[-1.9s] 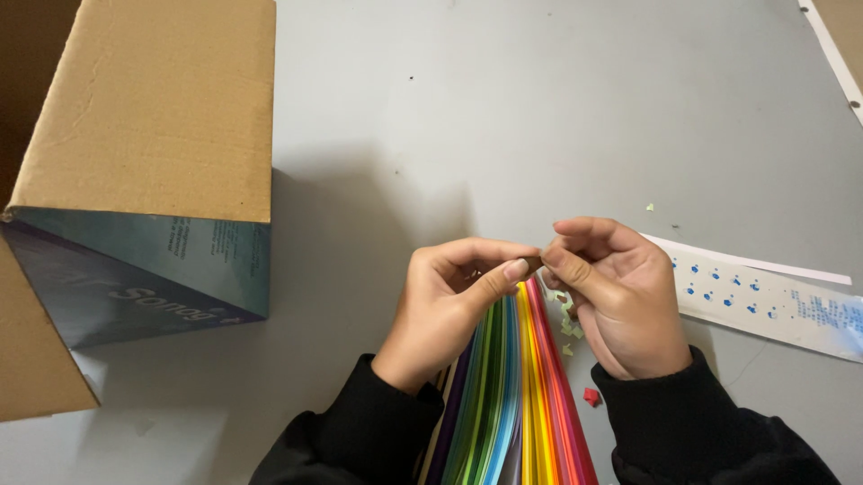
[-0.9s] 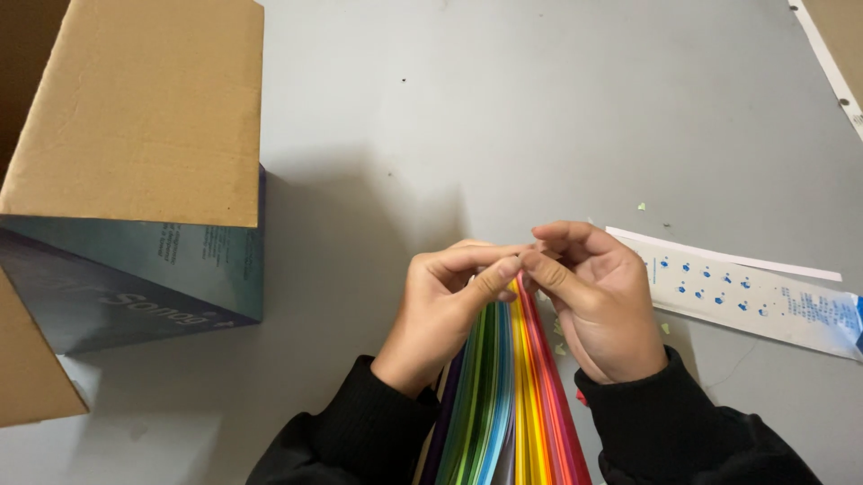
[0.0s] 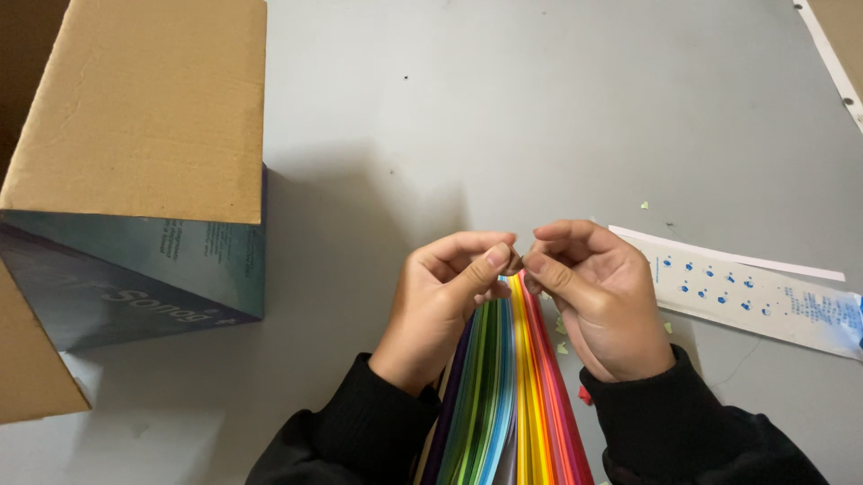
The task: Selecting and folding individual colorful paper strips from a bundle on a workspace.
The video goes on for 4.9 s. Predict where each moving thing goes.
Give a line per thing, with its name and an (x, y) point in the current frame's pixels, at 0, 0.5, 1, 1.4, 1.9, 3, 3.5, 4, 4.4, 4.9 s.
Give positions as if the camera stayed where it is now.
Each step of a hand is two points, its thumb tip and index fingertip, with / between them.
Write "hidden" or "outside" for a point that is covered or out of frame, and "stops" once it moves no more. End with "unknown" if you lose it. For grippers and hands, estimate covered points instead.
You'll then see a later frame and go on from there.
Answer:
left hand: (502, 254)/(515, 242) (516, 261)/(519, 240) (514, 261)/(525, 252) (516, 265)/(536, 251) (509, 250)/(519, 251) (512, 263)/(521, 254) (517, 261)/(541, 244) (502, 246)/(502, 236) (508, 251)/(506, 248) (513, 275)/(504, 274)
right hand: (532, 264)/(538, 236) (537, 258)/(545, 230) (535, 260)/(538, 235) (530, 267)/(533, 235) (535, 260)/(538, 234) (538, 260)/(543, 235) (530, 261)/(541, 234) (506, 279)/(513, 238) (507, 264)/(516, 242) (514, 278)/(513, 258)

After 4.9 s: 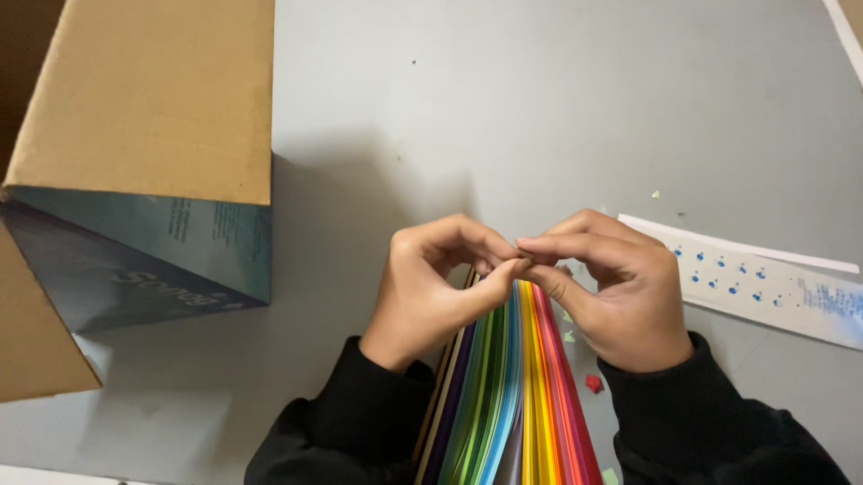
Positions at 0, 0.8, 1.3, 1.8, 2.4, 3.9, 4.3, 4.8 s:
left hand: (521, 263)/(513, 261) (512, 248)/(497, 257) (518, 251)/(516, 246) (517, 247)/(521, 237) (515, 247)/(530, 249) (506, 239)/(512, 245) stops
right hand: (522, 266)/(522, 245) (518, 263)/(531, 242) (525, 256)/(533, 236) (525, 260)/(536, 237) (528, 260)/(539, 235) (528, 257)/(535, 228) (527, 261)/(532, 235) (526, 262)/(531, 239)

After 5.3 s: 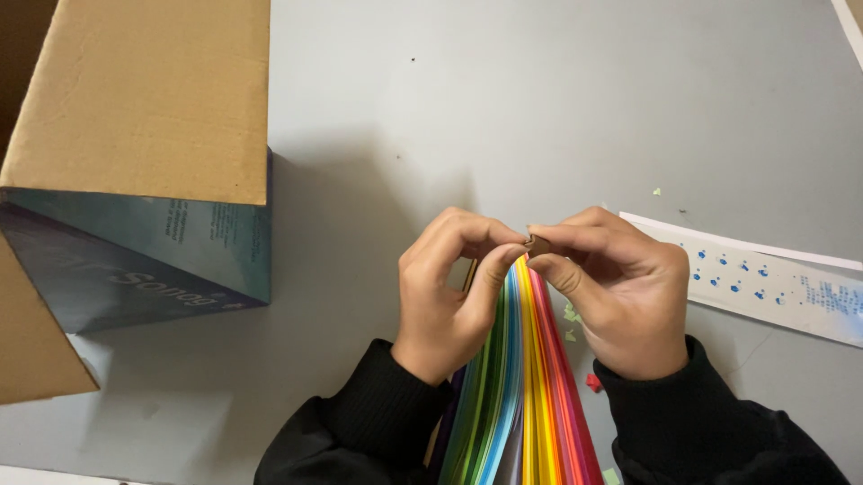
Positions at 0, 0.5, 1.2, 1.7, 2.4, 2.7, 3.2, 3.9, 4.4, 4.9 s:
brown folded paper star: (538, 245) (535, 255) (548, 257) (549, 254) (543, 252) (544, 255) (554, 261) (553, 258) (548, 256) (555, 262)
left hand: (515, 240)/(517, 250) (508, 245)/(511, 254) (523, 251)/(527, 256) (523, 251)/(527, 255) (513, 248)/(521, 254) (512, 249)/(520, 253) (531, 257)/(534, 262) (529, 252)/(532, 262) (526, 251)/(527, 263) (524, 261)/(531, 268)
right hand: (529, 258)/(534, 229) (538, 269)/(526, 242) (550, 275)/(546, 244) (548, 273)/(543, 243) (541, 270)/(536, 240) (550, 273)/(541, 242) (554, 278)/(546, 250) (554, 274)/(548, 244) (544, 275)/(541, 248) (560, 276)/(544, 242)

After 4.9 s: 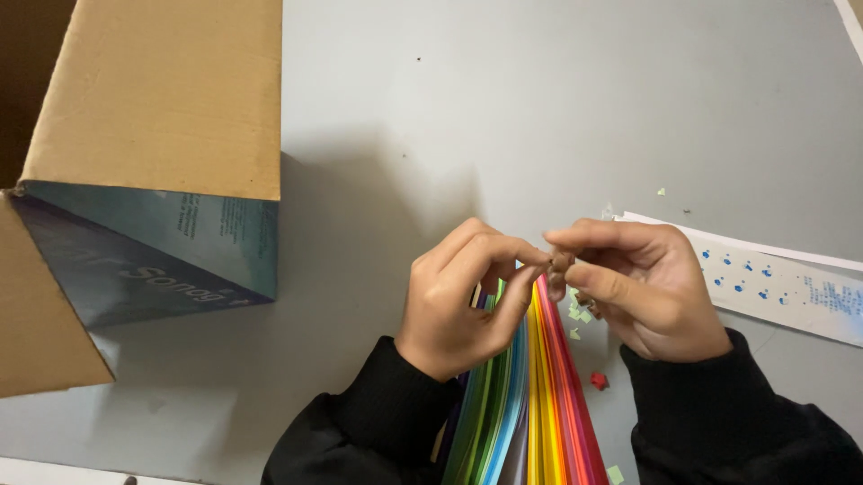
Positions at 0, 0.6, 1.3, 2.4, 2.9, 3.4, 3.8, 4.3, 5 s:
brown folded paper star: (562, 260) (569, 268) (565, 270) (595, 240) (606, 288) hidden hidden hidden hidden
bundle of colorful paper strips: (515, 373) (515, 373) (515, 373) (515, 373) (517, 368) (519, 372) (529, 375) stops
left hand: (532, 258)/(539, 265) (547, 266)/(549, 269) (542, 263)/(549, 272) (488, 216)/(490, 223) (515, 295)/(494, 237) (517, 289)/(512, 258) (523, 277)/(530, 259) (511, 270)/(536, 254) (519, 293)/(533, 254)
right hand: (566, 274)/(551, 240) (570, 281)/(555, 260) (561, 286)/(555, 267) (589, 257)/(583, 232) (606, 245)/(586, 226) (518, 267)/(517, 236) (527, 266)/(520, 231) (530, 268)/(524, 225) (536, 268)/(525, 225)

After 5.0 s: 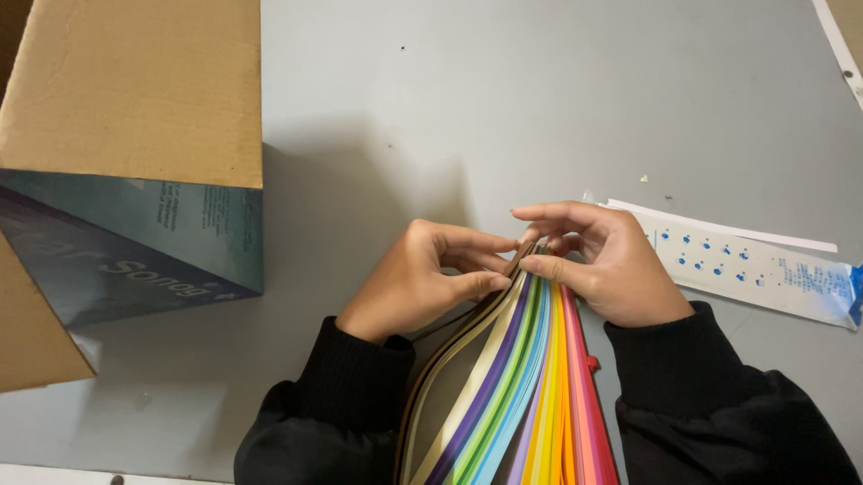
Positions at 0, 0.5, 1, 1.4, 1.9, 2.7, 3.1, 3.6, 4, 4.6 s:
brown paper strip: (452, 321) (456, 311) (423, 236) (473, 295) (480, 307) (499, 313) (497, 315) (499, 324) (570, 346) (567, 351)
white and blue plastic packet: (731, 264) (731, 264) (731, 264) (705, 273) (737, 281) stops
left hand: (509, 284)/(521, 245) (494, 261)/(511, 244) (464, 208)/(466, 213) (524, 240)/(524, 230) (555, 266)/(554, 244) (573, 265)/(578, 261) (573, 264)/(580, 255) (564, 268)/(558, 240) (606, 270)/(620, 223) (567, 242)/(587, 235)
right hand: (525, 258)/(514, 216) (522, 259)/(510, 220) (510, 266)/(504, 249) (527, 241)/(513, 229) (558, 240)/(554, 239) (581, 249)/(570, 239) (588, 255)/(574, 220) (583, 252)/(573, 219) (610, 231)/(599, 228) (577, 231)/(561, 232)

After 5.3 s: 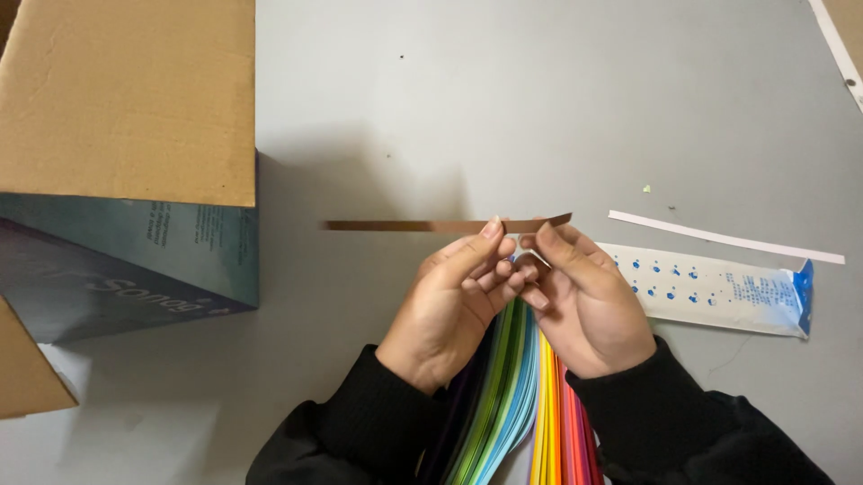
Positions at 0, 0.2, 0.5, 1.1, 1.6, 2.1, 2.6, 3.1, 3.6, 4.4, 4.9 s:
brown paper strip: (445, 226) (457, 231) (485, 203) (531, 233) (545, 228) (545, 225) (555, 234) (588, 219) (621, 190) (617, 304) (630, 297)
left hand: (497, 224)/(509, 243) (499, 226)/(503, 247) (489, 217)/(506, 237) (499, 254)/(502, 289) (512, 244)/(508, 261) (508, 238)/(505, 231) (500, 234)/(498, 225) (517, 246)/(513, 243) (518, 249)/(516, 256) (514, 250)/(512, 241) (508, 251)/(510, 273)
right hand: (543, 234)/(541, 236) (557, 226)/(517, 225) (560, 225)/(547, 228) (520, 255)/(513, 259) (521, 252)/(514, 256) (527, 238)/(515, 248) (521, 244)/(518, 244) (531, 252)/(530, 247) (521, 251)/(531, 244) (518, 252)/(532, 243) (519, 253)/(528, 249)

